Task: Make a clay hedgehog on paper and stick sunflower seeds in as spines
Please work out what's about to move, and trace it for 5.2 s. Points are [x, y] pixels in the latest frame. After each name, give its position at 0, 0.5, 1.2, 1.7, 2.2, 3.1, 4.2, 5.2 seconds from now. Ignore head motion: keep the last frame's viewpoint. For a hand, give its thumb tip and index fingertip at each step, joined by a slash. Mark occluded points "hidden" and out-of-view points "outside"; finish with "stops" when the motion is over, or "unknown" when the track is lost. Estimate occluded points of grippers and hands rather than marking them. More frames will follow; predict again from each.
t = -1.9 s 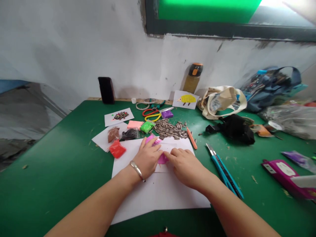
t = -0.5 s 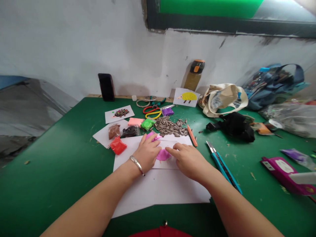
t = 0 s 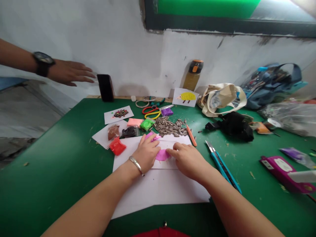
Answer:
right hand: [177, 157]/[167, 153] [179, 156]/[171, 155] [176, 162]/[172, 165] [177, 163]/[165, 163] [176, 163]/[163, 162] [172, 159]/[163, 156] [177, 166]/[174, 166] [177, 164]/[168, 163]

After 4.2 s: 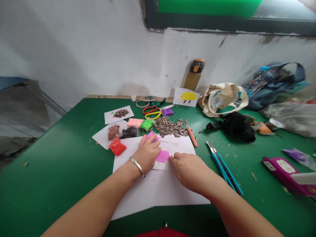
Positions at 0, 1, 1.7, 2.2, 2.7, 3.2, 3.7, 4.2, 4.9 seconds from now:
right hand: [178, 166]/[175, 167] [177, 165]/[169, 164] [176, 160]/[165, 153] [177, 160]/[166, 155] [179, 161]/[168, 156] [180, 159]/[169, 156] [180, 160]/[172, 159] [179, 159]/[168, 154] [176, 158]/[165, 153]

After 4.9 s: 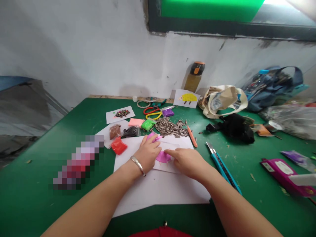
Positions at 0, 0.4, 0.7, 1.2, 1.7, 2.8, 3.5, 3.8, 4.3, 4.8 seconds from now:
smartphone: [79, 162] [79, 162] [79, 162] [79, 162] [79, 162] [97, 149] [98, 148] [98, 147] [97, 150] [97, 150]
left hand: [155, 154]/[162, 153] [156, 154]/[162, 153] [155, 154]/[162, 153] [157, 152]/[164, 150] [119, 150]/[120, 140] [105, 155]/[95, 148] [107, 156]/[98, 146] [109, 156]/[101, 147] [102, 157]/[92, 152] [105, 158]/[97, 152]
right hand: [176, 158]/[165, 153] [176, 158]/[167, 155] [181, 159]/[170, 156] [176, 155]/[170, 157] [176, 157]/[176, 164] [172, 158]/[169, 163] stops

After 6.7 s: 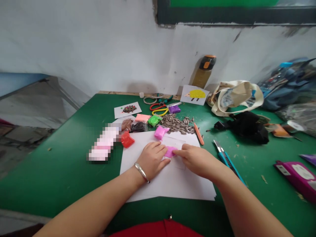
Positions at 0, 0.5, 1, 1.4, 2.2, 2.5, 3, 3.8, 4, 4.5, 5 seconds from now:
right hand: [183, 156]/[174, 156] [185, 158]/[175, 157] [180, 156]/[169, 149] [184, 156]/[174, 150] stops

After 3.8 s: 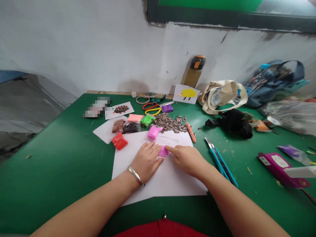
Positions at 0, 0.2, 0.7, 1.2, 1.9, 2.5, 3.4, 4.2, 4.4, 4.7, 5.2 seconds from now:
right hand: [175, 155]/[166, 149] [178, 156]/[167, 150] [177, 156]/[167, 148] [178, 158]/[167, 149] [181, 159]/[170, 153] [179, 160]/[167, 151] [172, 158]/[162, 151] [172, 160]/[161, 153] [177, 161]/[166, 155] stops

